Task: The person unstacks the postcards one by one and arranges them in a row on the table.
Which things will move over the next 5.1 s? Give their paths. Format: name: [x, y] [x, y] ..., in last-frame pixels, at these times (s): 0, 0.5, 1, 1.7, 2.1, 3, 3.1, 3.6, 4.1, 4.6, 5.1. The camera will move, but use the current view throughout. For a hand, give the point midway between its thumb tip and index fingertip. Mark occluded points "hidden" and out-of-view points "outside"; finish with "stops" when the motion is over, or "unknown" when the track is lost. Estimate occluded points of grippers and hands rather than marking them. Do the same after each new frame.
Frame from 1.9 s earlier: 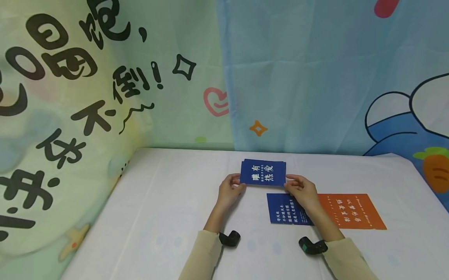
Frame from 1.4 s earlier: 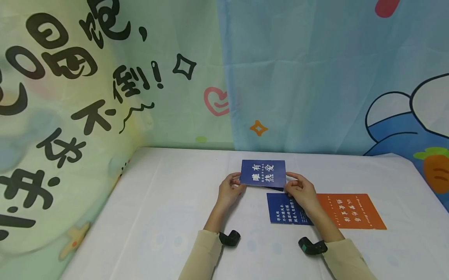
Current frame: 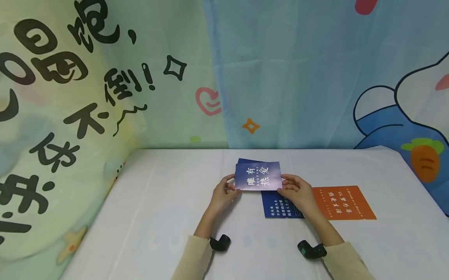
blue postcard with four large white characters: [258, 176] [256, 181] [251, 186] [246, 191] [242, 193] [238, 199] [238, 200] stops
left hand: [246, 181] [243, 186] [239, 190] [233, 196] [230, 198] [228, 202] [228, 202] [228, 204] [227, 204] [226, 201] [226, 197]
right hand: [287, 180] [285, 186] [281, 190] [276, 192] [272, 196] [268, 203] [268, 203] [267, 207] [267, 204] [268, 201] [274, 195]

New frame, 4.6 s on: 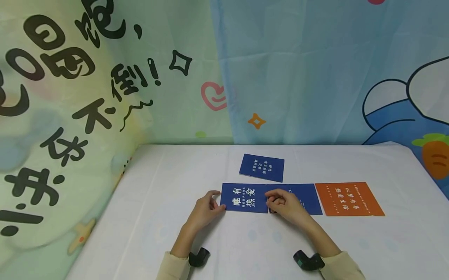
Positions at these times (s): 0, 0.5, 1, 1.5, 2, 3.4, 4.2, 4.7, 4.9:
left hand: [232, 197] [231, 192] [236, 188] [246, 186] [248, 180] [251, 172] [249, 169] stops
right hand: [274, 197] [279, 191] [286, 187] [288, 184] [289, 181] [289, 172] stops

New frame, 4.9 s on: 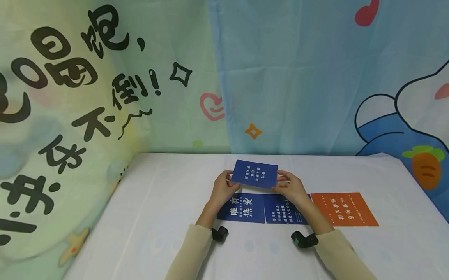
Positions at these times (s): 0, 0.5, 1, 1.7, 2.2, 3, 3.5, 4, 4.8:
blue postcard with short lines of small white text: [255, 174] [250, 176] [247, 179] [240, 181] [234, 183] [221, 187] [215, 190] [211, 191] [202, 195]
left hand: [245, 176] [240, 179] [238, 181] [230, 186] [224, 188] [212, 191] [205, 194] [203, 196] [195, 198]
right hand: [282, 178] [278, 179] [276, 181] [269, 183] [262, 185] [249, 187] [243, 190] [240, 193] [232, 196]

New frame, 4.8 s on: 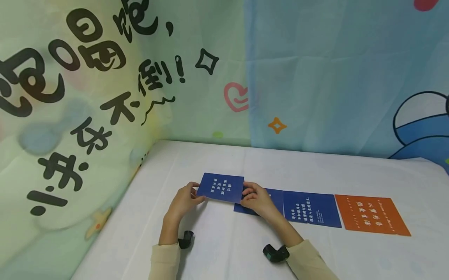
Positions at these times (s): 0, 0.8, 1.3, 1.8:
blue postcard with short lines of small white text: [220, 187] [215, 193] stops
left hand: [213, 190] [207, 194] [204, 196] [204, 197]
right hand: [250, 190] [245, 196] stops

